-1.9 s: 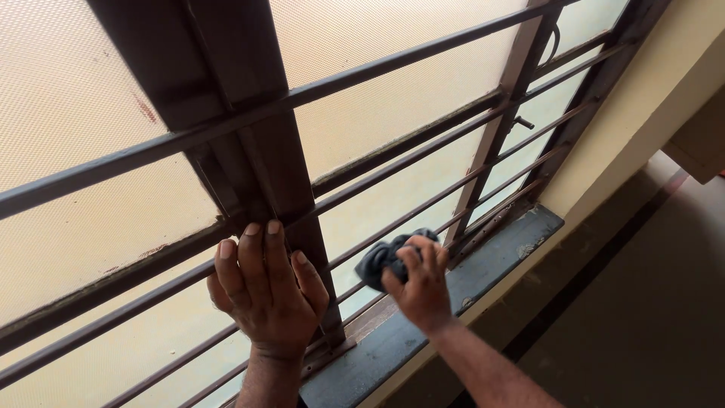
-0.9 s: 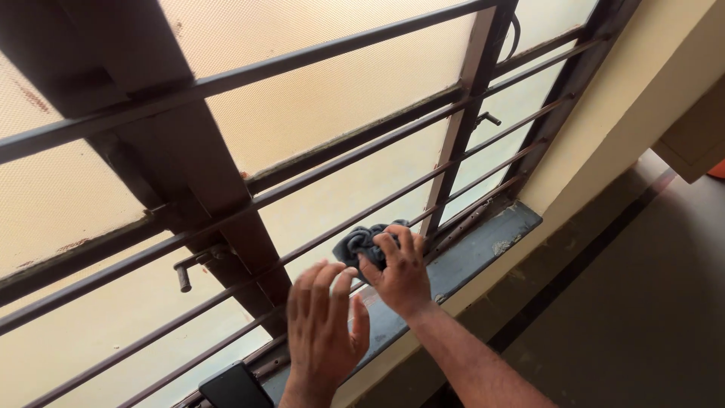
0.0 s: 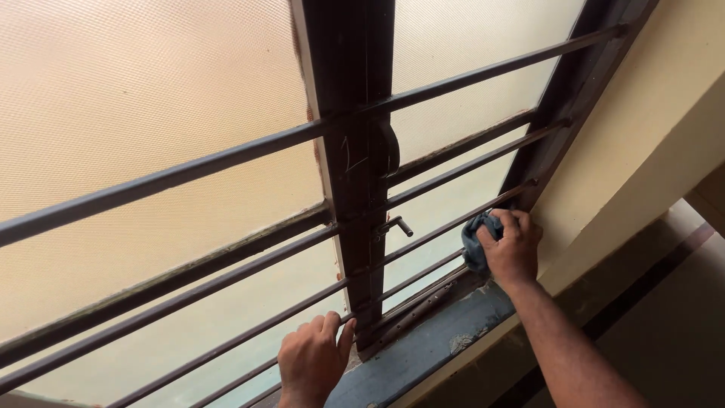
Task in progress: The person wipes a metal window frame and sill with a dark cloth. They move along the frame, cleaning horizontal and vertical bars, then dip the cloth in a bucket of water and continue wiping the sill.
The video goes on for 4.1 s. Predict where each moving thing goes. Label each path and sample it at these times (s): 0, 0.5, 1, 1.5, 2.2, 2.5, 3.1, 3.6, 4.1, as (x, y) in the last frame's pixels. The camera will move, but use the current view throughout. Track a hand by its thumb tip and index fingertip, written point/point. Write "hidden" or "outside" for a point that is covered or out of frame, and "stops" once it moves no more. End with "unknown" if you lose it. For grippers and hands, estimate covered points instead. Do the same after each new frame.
dark grey cloth: (481, 238) (385, 307) (470, 242) (451, 275) (401, 324) (435, 289) (316, 365) (330, 358) outside
left hand: (351, 323)/(332, 329) (350, 326)/(334, 319) (337, 326)/(330, 315) (347, 331)/(329, 311) (346, 333)/(336, 310) (336, 374)/(323, 335) outside outside outside
right hand: (476, 228)/(486, 214) (383, 301)/(396, 280) (469, 234)/(487, 219) (453, 266)/(465, 247) (406, 317)/(407, 294) (428, 290)/(438, 272) (306, 375)/(313, 352) (324, 359)/(335, 337) outside/(242, 400)

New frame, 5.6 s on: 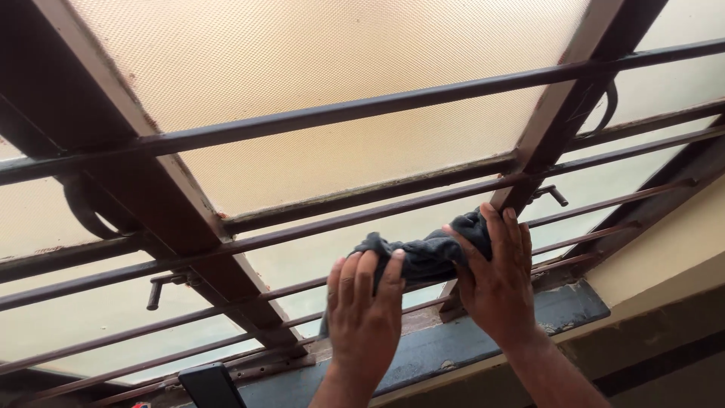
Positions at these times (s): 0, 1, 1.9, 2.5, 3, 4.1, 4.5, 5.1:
dark grey cloth: (417, 258) (413, 270) (455, 165) (337, 193) (318, 33) (411, 2) (343, 22) (238, 15)
left hand: (399, 280)/(396, 252) (362, 265)/(361, 214) (241, 224)/(226, 157) (239, 222)/(162, 182) (236, 234)/(165, 188) (116, 93)/outside (122, 96)/outside outside
right hand: (454, 258)/(446, 229) (410, 330)/(443, 255) (455, 158)/(468, 117) (362, 199)/(339, 169) (299, 31)/outside (379, 0)/outside (331, 37)/outside (225, 39)/outside

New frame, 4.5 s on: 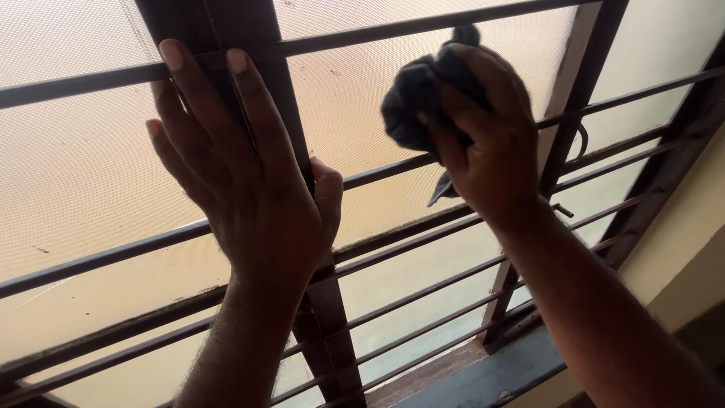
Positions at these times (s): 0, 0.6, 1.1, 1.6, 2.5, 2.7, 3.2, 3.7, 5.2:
dark grey cloth: (431, 102) (377, 106) (473, 89) (457, 110) (333, 160) (340, 156) (327, 154) (276, 159) (297, 199)
left hand: (296, 164)/(237, 78) (286, 105)/(207, 42) (290, 121)/(210, 53) (243, 131)/(194, 73) (166, 141)/(123, 96) (156, 142)/(119, 98) (85, 135)/(46, 106) (55, 136)/(21, 98) (60, 137)/outside
right hand: (420, 112)/(433, 87) (366, 121)/(366, 87) (459, 93)/(469, 60) (433, 126)/(443, 105) (329, 177)/(325, 150) (332, 158)/(330, 143) (326, 151)/(300, 143) (284, 184)/(249, 158) (297, 197)/(261, 176)

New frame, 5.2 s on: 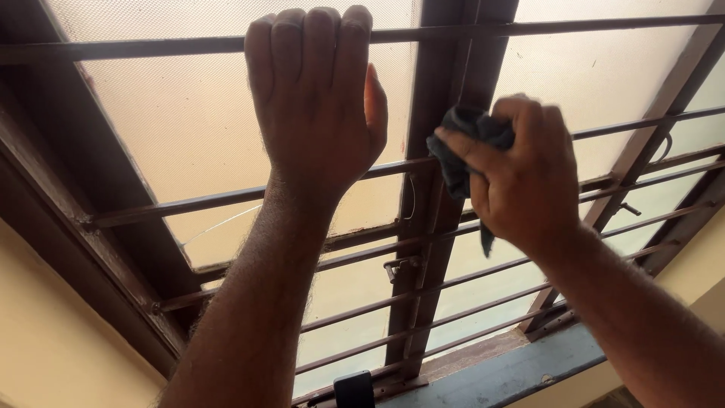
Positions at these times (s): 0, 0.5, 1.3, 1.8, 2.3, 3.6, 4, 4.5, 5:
dark grey cloth: (470, 150) (474, 183) (515, 169) (515, 172) (515, 179) (609, 207) (671, 193) (686, 187) (700, 175)
left hand: (348, 64)/(351, 11) (342, 65)/(340, 26) (350, 65)/(349, 26) (354, 65)/(347, 12) (349, 70)/(344, 23) (566, 153)/(578, 124) (615, 163)/(623, 127) (601, 153)/(609, 126) (609, 140)/(622, 111)
right hand: (467, 149)/(445, 126) (457, 194)/(444, 175) (499, 133)/(508, 137) (492, 133)/(503, 130) (497, 129)/(506, 129) (636, 126)/(638, 123) (689, 123)/(697, 119) (705, 115)/(714, 114) outside

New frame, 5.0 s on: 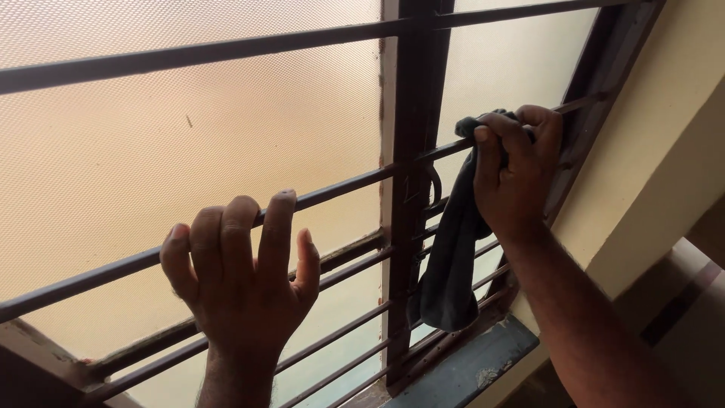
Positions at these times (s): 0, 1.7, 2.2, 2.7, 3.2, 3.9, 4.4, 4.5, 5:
dark grey cloth: (455, 232) outside outside outside outside outside outside outside outside
right hand: (482, 131)/(486, 128) outside outside outside outside outside outside outside outside

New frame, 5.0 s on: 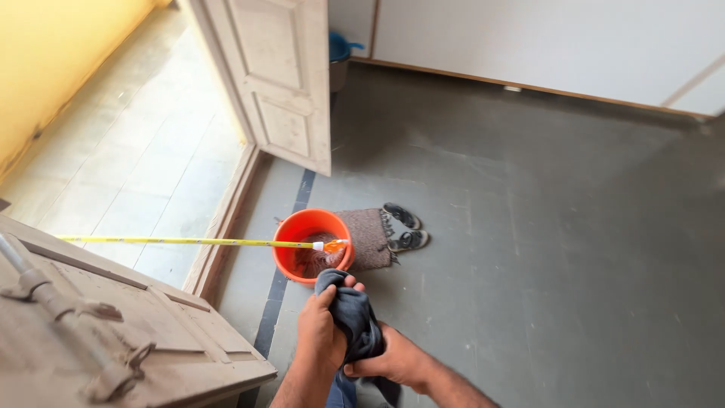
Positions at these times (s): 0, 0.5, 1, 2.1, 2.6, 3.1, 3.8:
dark grey cloth: (355, 321) (326, 320) (280, 318) (283, 311) (316, 341) (313, 313) (298, 320)
left hand: (330, 289)/(340, 282) (294, 314)/(302, 325) outside (301, 352)/(317, 353) (315, 322)/(319, 325) (291, 317)/(289, 317) (299, 310)/(305, 314)
right hand: (351, 371)/(347, 336) (335, 335)/(329, 316) (301, 324)/(285, 315) (289, 316)/(285, 313) (335, 355)/(323, 331) (314, 313)/(318, 315) (320, 319)/(297, 297)

